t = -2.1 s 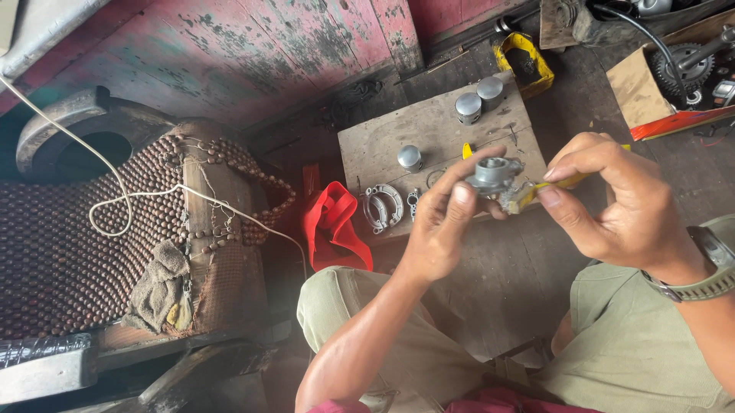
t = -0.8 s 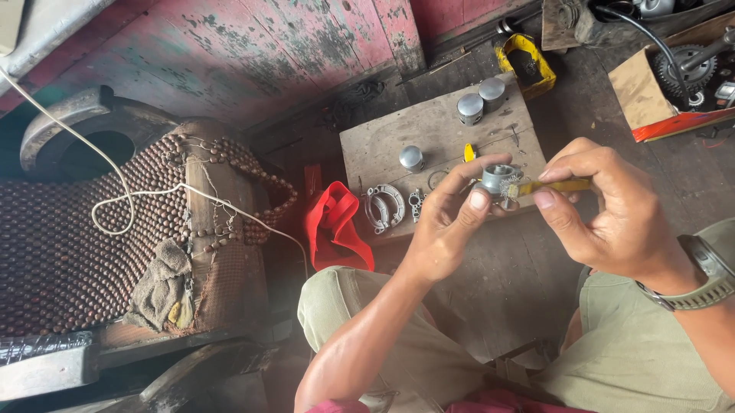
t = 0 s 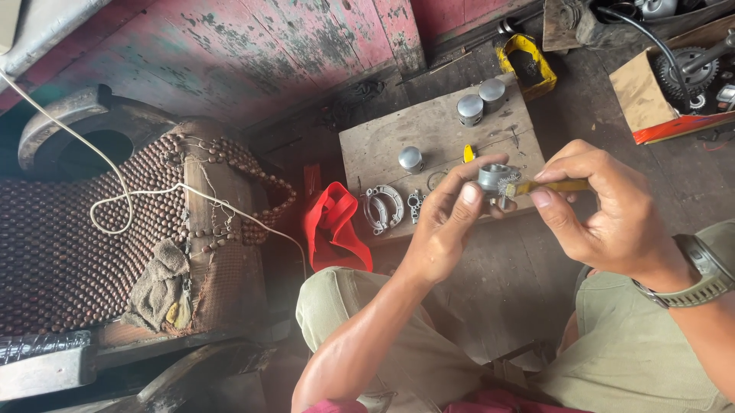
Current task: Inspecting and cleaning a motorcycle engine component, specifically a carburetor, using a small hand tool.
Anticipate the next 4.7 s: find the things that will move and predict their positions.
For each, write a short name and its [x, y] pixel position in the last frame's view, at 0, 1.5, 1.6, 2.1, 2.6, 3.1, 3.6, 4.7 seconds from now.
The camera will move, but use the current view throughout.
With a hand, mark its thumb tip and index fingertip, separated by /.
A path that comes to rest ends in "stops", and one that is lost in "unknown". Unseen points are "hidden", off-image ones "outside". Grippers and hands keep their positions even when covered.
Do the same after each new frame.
silver metal carburetor: [497, 182] [519, 175] [508, 172] [509, 173] [495, 173] [485, 171] [495, 175] [507, 182]
yellow toothbrush: [556, 186] [585, 180] [582, 179] [571, 183] [563, 181] [567, 175] [571, 176] [558, 183]
left hand: [476, 190]/[505, 161] [493, 180]/[523, 148] [473, 173]/[514, 143] [487, 183]/[513, 148] [465, 176]/[488, 136] [456, 175]/[487, 144] [474, 184]/[494, 152] [503, 194]/[513, 148]
right hand: [539, 195]/[548, 178] [566, 186]/[575, 176] [565, 184]/[575, 173] [559, 189]/[570, 176] [551, 187]/[560, 173] [565, 181]/[570, 165] [561, 185]/[569, 168] [552, 192]/[556, 179]

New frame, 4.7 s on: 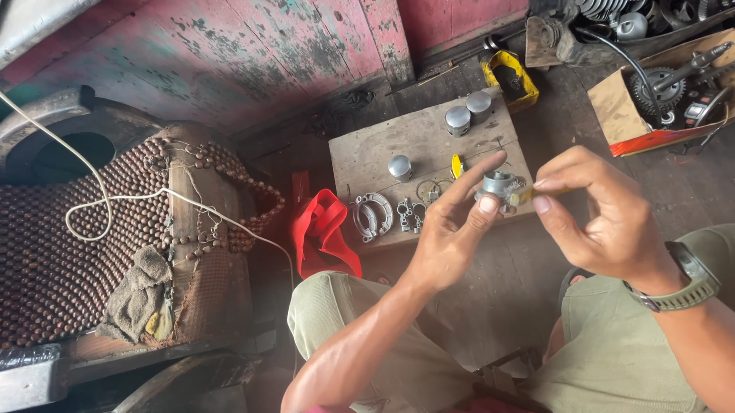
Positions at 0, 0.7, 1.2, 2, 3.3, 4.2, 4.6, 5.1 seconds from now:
yellow toothbrush: [547, 189] [553, 184] [549, 192] [551, 188] [567, 189] [578, 179] [575, 176] [569, 179]
right hand: [540, 198]/[545, 186] [549, 191]/[557, 184] [543, 201]/[552, 196] [544, 197]/[553, 195] [546, 198]/[556, 198] [554, 190]/[564, 192] [557, 185]/[567, 189] [553, 190]/[565, 193]

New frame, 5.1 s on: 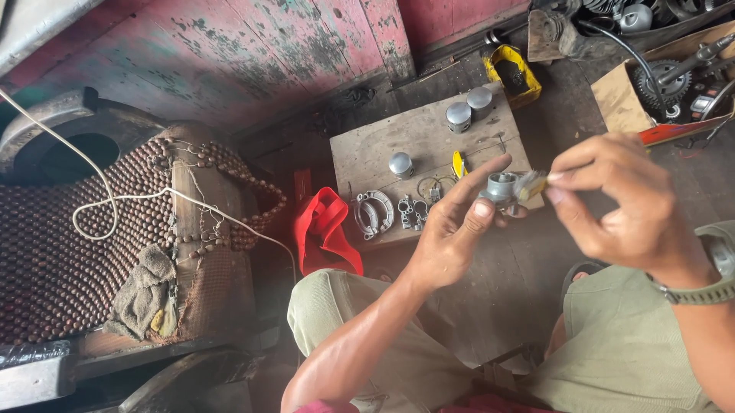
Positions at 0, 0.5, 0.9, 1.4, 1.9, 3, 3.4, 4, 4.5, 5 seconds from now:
yellow toothbrush: [567, 176] [556, 190] [567, 168] [555, 184] [559, 183] [568, 169] [569, 184] [578, 186] [580, 170] [576, 172]
left hand: [488, 206]/[506, 159] [495, 205]/[510, 163] [489, 205]/[512, 166] [489, 204]/[504, 163] [489, 204]/[507, 163] [486, 206]/[509, 163] [497, 211]/[508, 161] [508, 217]/[507, 155] [513, 227]/[499, 166] [524, 229]/[485, 148]
right hand: [551, 187]/[563, 190] [542, 198]/[549, 200] [553, 181]/[560, 184] [542, 197]/[551, 198] [543, 198]/[553, 198] [549, 178]/[557, 186] [539, 197]/[552, 203] [540, 199]/[556, 210] [559, 178]/[566, 194] [552, 179]/[564, 192]

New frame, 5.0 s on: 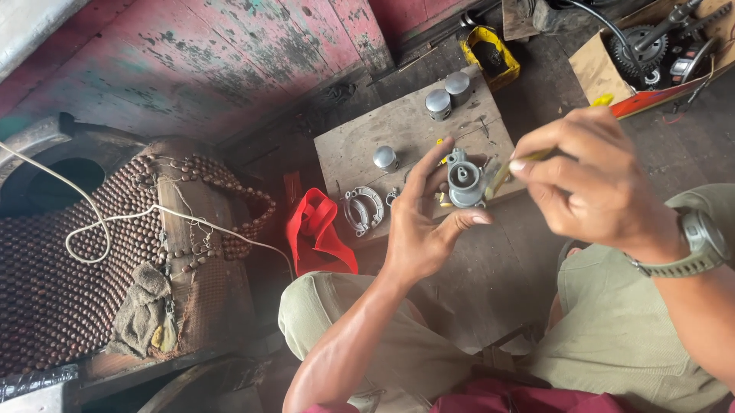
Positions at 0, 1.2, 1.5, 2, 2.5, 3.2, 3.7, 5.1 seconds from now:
silver metal carburetor: [464, 181] [458, 180] [459, 178] [463, 174] [465, 173] [465, 170] [465, 173] [470, 166]
left hand: [491, 216]/[448, 138] [491, 213]/[432, 154] [490, 212]/[434, 149] [482, 205]/[438, 136] [485, 200]/[441, 148] [491, 200]/[439, 152] [478, 193]/[438, 159] [457, 182]/[440, 163]
right hand: [517, 163]/[528, 175] [520, 169]/[520, 184] [518, 170]/[523, 181] [519, 166]/[526, 174] [514, 176]/[518, 178] [521, 167]/[528, 168] [509, 181]/[514, 185] [525, 161]/[529, 165]

